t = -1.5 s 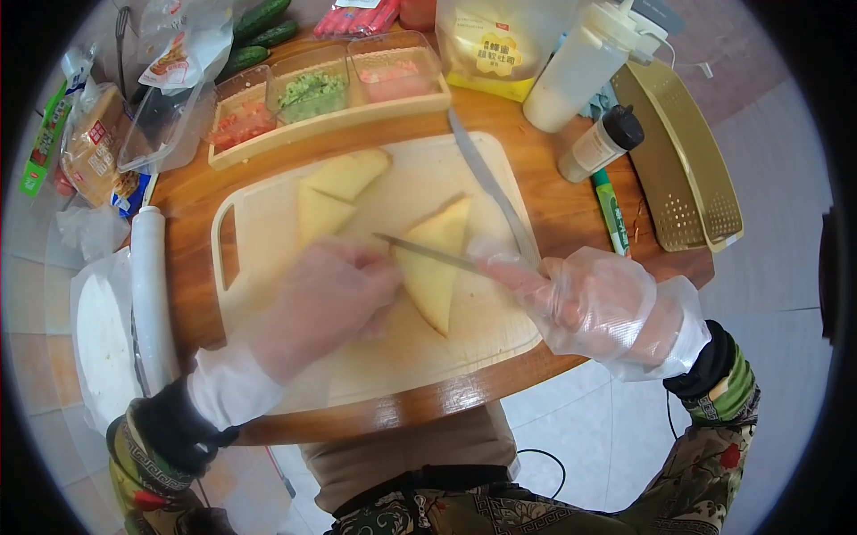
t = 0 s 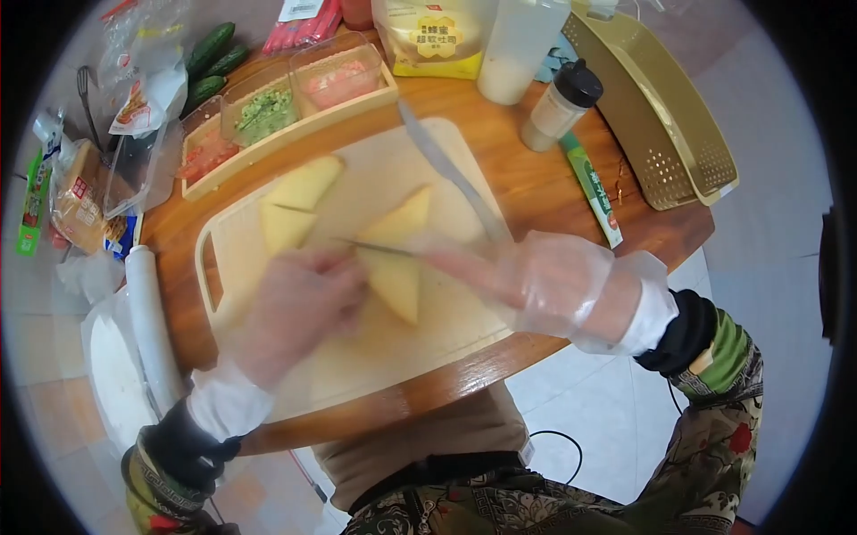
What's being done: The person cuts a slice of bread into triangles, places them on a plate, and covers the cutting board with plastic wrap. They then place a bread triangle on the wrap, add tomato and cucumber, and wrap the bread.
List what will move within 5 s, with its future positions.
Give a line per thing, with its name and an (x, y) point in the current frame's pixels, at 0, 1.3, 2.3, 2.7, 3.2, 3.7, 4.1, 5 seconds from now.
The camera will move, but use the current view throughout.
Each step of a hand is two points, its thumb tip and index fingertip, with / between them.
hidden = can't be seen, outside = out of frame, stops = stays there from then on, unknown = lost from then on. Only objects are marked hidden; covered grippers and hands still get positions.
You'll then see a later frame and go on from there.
bread triangle: (308, 183) (308, 183) (310, 181) (318, 183) (300, 193) (118, 263) (101, 345) hidden
bread triangle: (284, 227) (284, 227) (315, 200) (311, 204) (311, 234) (142, 309) (113, 380) hidden
white-handled kitchen knife: (418, 255) (448, 163) hidden hidden hidden hidden hidden (419, 142)
left hand: (364, 268)/(356, 285) (269, 243)/(265, 228) (311, 245)/(292, 189) (312, 242)/(283, 189) (293, 226)/(285, 197) (115, 285)/(129, 277) (97, 369)/(101, 364) (107, 333)/(103, 312)
right hand: (508, 294)/(436, 239) (493, 217)/(459, 149) (337, 182)/(325, 163) (330, 201)/(309, 167) (318, 217)/(310, 191) (117, 302)/(122, 259) (115, 367)/(105, 360) (180, 240)/(184, 224)

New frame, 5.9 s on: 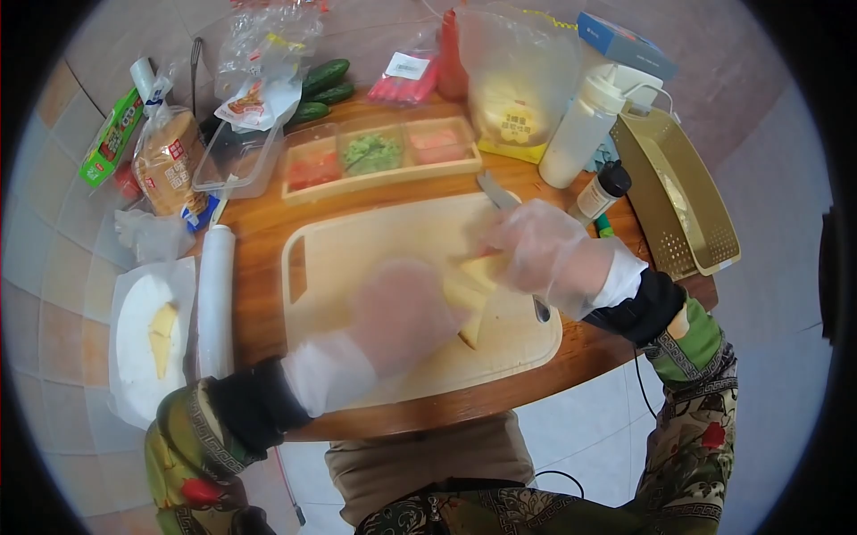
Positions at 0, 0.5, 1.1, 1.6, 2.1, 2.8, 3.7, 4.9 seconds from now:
bread triangle: (482, 270) (493, 287) (180, 256) (130, 365) (141, 377) (147, 365) stops
bread triangle: (466, 308) (490, 319) (142, 305) (131, 387) (139, 402) (141, 386) stops
white-handled kitchen knife: (503, 199) (503, 199) (206, 329) (203, 342) stops
left hand: (465, 313)/(423, 302) (458, 291)/(456, 282) (121, 299)/(136, 281) (118, 381)/(121, 370) (124, 393)/(127, 384) (113, 350)/(118, 337) (433, 302)/(427, 296) (408, 266)/(404, 265)
right hand: (502, 266)/(487, 248) (499, 294)/(491, 289) (171, 263)/(168, 242) (131, 362)/(128, 361) (151, 376)/(144, 370) (169, 312)/(142, 313) (595, 257)/(591, 256) (542, 210)/(541, 202)

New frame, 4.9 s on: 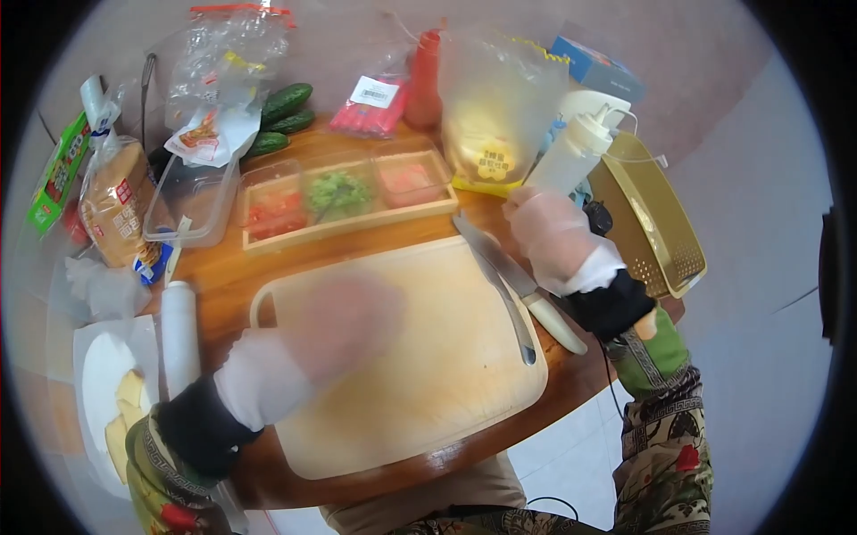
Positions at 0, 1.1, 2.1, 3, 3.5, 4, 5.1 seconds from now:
clear zip bag with red seal: (230, 56) (230, 56) (230, 56) (207, 60) (196, 60) (225, 62) (225, 62)
left hand: (388, 318)/(383, 316) (387, 325)/(382, 317) (383, 338)/(385, 324) (396, 349)/(398, 325) (395, 356)/(397, 327) (366, 349)/(371, 335) (363, 246)/(348, 217)
right hand: (518, 250)/(516, 241) (535, 250)/(528, 231) (429, 150)/(399, 169) (222, 40)/(227, 36) (204, 34)/(210, 30) (253, 122)/(294, 149) (348, 378)/(356, 395)

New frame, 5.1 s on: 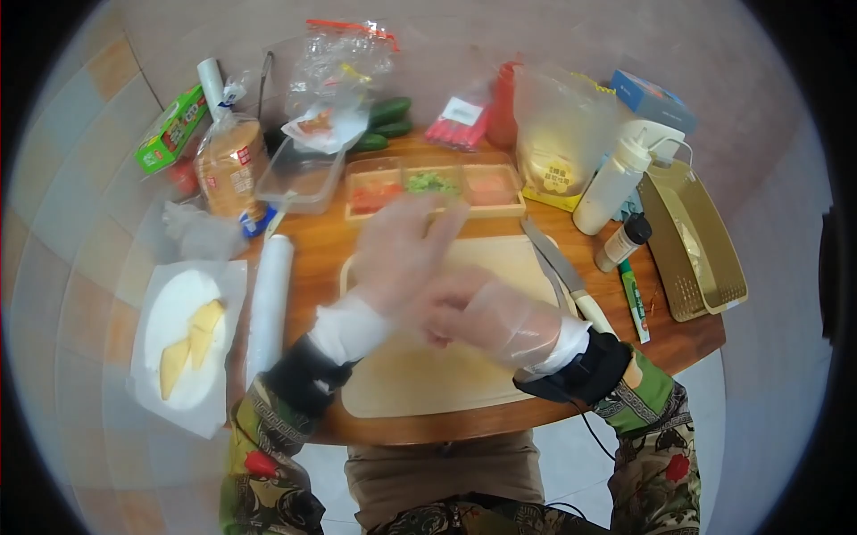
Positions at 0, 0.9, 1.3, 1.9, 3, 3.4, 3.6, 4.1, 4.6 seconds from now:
roll of plastic wrap: (268, 318) (268, 318) (268, 318) (268, 318) (268, 318) (270, 356) stops
left hand: (448, 222)/(438, 203) (306, 147)/(368, 139) (294, 164)/(297, 173) (226, 341)/(222, 329) (230, 419)/(224, 417) (242, 440)/(217, 426) (237, 434)/(218, 419) (233, 437)/(219, 424) (229, 414)/(216, 410)
right hand: (421, 311)/(423, 330) (367, 306)/(367, 302) (412, 279)/(408, 277) (337, 314)/(327, 307) (296, 350)/(302, 351) (280, 382)/(278, 374) (268, 402)/(267, 395) (264, 388)/(259, 387) (253, 369)/(239, 364)

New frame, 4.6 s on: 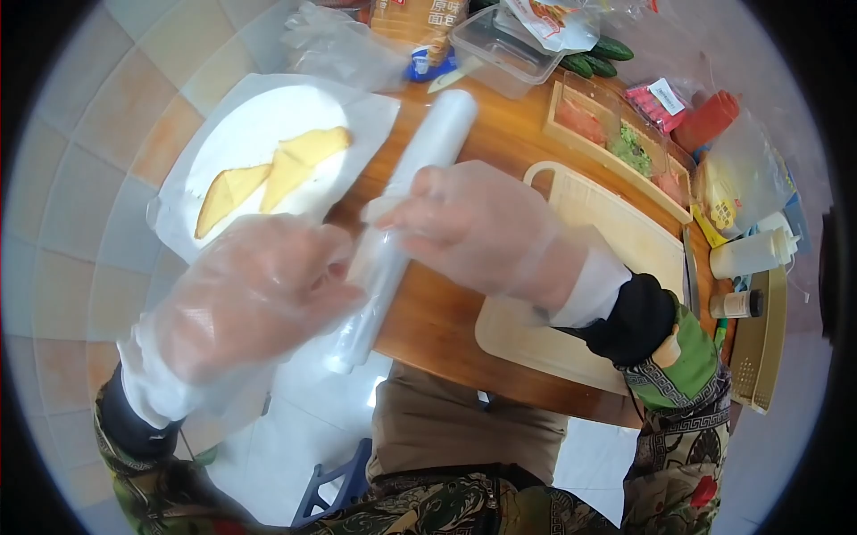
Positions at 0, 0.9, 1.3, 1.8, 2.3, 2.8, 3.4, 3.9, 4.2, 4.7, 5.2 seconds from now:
roll of plastic wrap: (398, 230) (396, 228) (396, 223) (396, 225) (399, 227) (418, 234) (414, 241) (428, 231) (433, 220) (435, 211) (431, 203)
left hand: (343, 293)/(318, 280) (394, 287)/(334, 269) (363, 243)/(333, 254) (395, 242)/(326, 267) (362, 232)/(336, 240) (397, 234)/(372, 217) (445, 230)/(420, 199) (452, 364)/(405, 287) (444, 364)/(426, 345) (422, 368)/(418, 370) (406, 374)/(395, 369)
right hand: (403, 240)/(383, 225) (420, 189)/(415, 179) (463, 188)/(455, 178) (458, 250)/(447, 244) (461, 250)/(445, 236) (405, 366)/(416, 335) (453, 341)/(493, 379) (476, 348)/(487, 383) (466, 370)/(479, 398) (519, 126)/(473, 91) (493, 81)/(477, 73)

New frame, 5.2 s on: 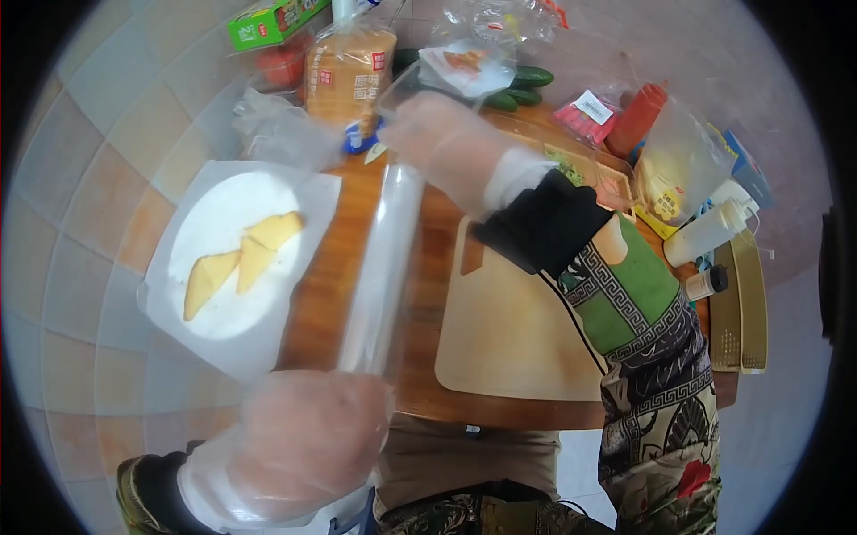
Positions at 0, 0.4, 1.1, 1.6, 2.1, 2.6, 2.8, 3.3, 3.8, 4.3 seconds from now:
roll of plastic wrap: (382, 267) (369, 284) (367, 279) (367, 285) (414, 293) (442, 288) (444, 289) (434, 289) (432, 284) (428, 281)
left hand: (374, 422)/(362, 420) (273, 410)/(275, 416) (176, 363)/(164, 345) (226, 346)/(228, 377) (480, 452)/(465, 467) (542, 445)/(524, 449) (534, 442)/(518, 446) (519, 445)/(520, 439) (521, 435)/(520, 428) (517, 428)/(518, 424)
right hand: (414, 148)/(399, 143) (381, 111)/(371, 94) (370, 49)/(386, 44) (405, 42)/(419, 62) (568, 139)/(583, 165) (580, 192)/(589, 212) (577, 209)/(584, 225) (582, 229)/(579, 233) (573, 228)/(577, 222) (574, 227)/(576, 219)

